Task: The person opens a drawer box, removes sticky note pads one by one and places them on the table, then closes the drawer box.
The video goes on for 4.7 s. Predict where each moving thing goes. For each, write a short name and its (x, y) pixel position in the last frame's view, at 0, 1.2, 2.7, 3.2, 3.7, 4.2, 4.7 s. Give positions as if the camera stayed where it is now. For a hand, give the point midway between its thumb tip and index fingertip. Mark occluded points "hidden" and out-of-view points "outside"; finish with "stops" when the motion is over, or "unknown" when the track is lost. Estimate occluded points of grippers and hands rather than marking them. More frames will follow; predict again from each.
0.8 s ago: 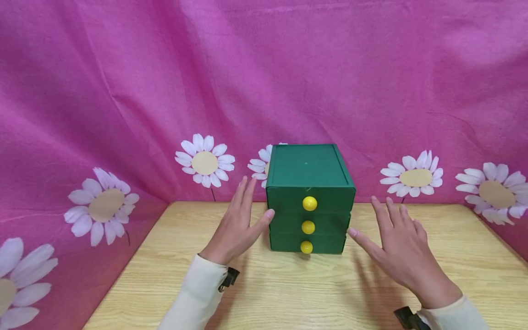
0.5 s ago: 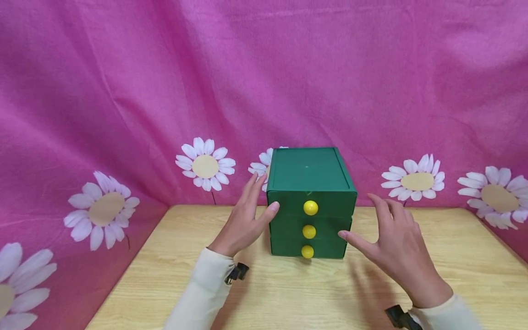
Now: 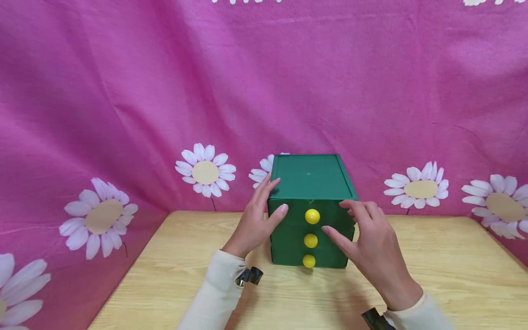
green drawer with yellow knob: (313, 213) (314, 212) (315, 223) (316, 230) (317, 236) (317, 243) (318, 250)
yellow sticky note pad: hidden hidden (311, 204) (311, 206) (312, 209) (312, 214) (312, 217)
right hand: (334, 217) (310, 217) (313, 229) (314, 236) (315, 244) (317, 253) (320, 258)

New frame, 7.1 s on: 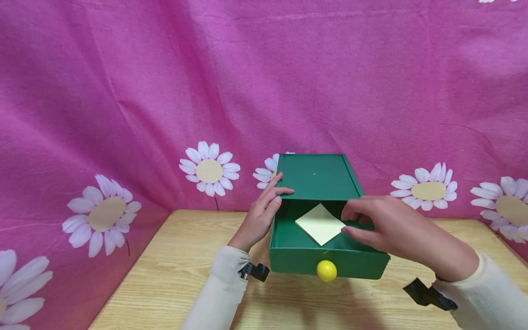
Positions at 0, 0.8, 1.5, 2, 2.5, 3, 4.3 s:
yellow sticky note pad: (320, 225) (319, 224) (317, 223) (318, 222) (316, 223) (314, 220) (347, 220)
right hand: (342, 227) (321, 231) (318, 234) (321, 230) (320, 228) (320, 227) (354, 229)

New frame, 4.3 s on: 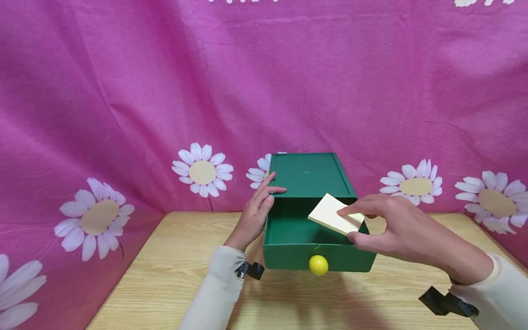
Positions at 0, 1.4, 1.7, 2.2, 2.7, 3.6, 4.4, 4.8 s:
yellow sticky note pad: (336, 215) (414, 222) (426, 230) (434, 233) (438, 236) (437, 249) (436, 262) (442, 264)
right hand: (343, 224) (410, 235) (417, 243) (424, 241) (427, 243) (430, 253) (430, 265) (434, 268)

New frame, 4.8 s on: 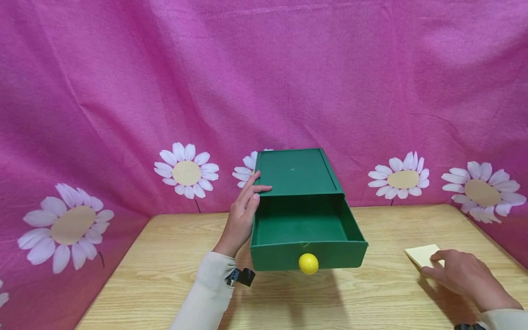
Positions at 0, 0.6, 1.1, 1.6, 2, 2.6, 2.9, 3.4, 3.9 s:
right hand: (422, 261) (426, 269) (426, 269) (425, 262) (417, 249) (385, 224) (369, 214) (361, 202) (357, 210)

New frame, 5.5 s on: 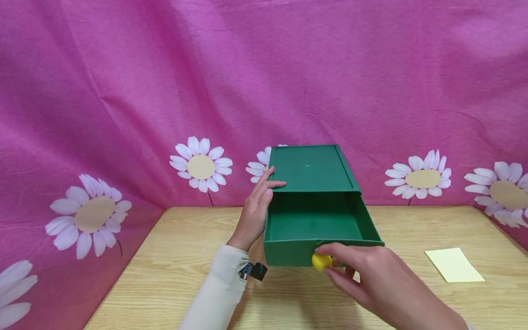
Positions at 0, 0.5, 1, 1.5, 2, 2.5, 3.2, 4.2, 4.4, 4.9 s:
green drawer with yellow knob: (323, 253) (321, 250) (319, 242) (317, 234) (315, 225) (315, 218) (313, 210) (312, 206) stops
right hand: (319, 263) (320, 259) (318, 250) (315, 242) (315, 231) (314, 223) (313, 215) (312, 210) stops

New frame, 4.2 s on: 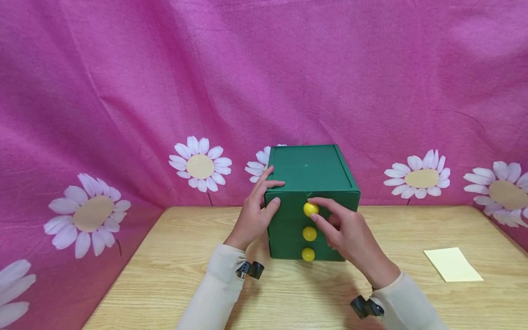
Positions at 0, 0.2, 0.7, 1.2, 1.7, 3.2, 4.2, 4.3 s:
right hand: (311, 210) (311, 209) (312, 209) (312, 210) (320, 221) (309, 234) (311, 244) (311, 245)

